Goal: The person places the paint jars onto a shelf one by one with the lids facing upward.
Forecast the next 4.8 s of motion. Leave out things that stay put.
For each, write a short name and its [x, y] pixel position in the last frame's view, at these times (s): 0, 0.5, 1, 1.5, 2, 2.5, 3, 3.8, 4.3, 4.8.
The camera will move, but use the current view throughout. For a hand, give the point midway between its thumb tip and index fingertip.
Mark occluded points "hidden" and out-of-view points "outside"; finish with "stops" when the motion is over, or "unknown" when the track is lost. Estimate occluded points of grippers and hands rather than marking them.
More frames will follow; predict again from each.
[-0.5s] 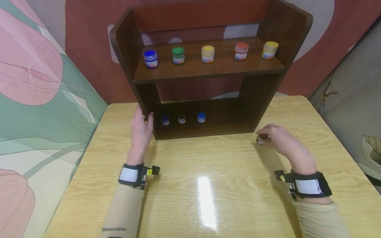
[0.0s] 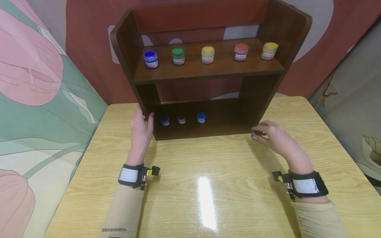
small paint jar with brown lid: [257, 135] [250, 133] [242, 128] [235, 121] [229, 117] [224, 114] stops
right hand: [255, 134] [249, 132] [242, 126] [235, 120] [228, 115] [224, 113] [223, 113] [224, 111] [231, 115] [250, 129]

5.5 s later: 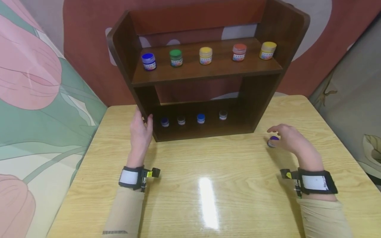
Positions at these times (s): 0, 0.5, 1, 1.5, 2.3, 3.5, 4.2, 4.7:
small paint jar with dark blue lid: [273, 141] [273, 142] [271, 140] [259, 137] [244, 132] [237, 118] hidden hidden
right hand: [271, 137] [271, 141] [269, 140] [257, 136] [242, 132] [239, 118] [241, 113] [241, 114]

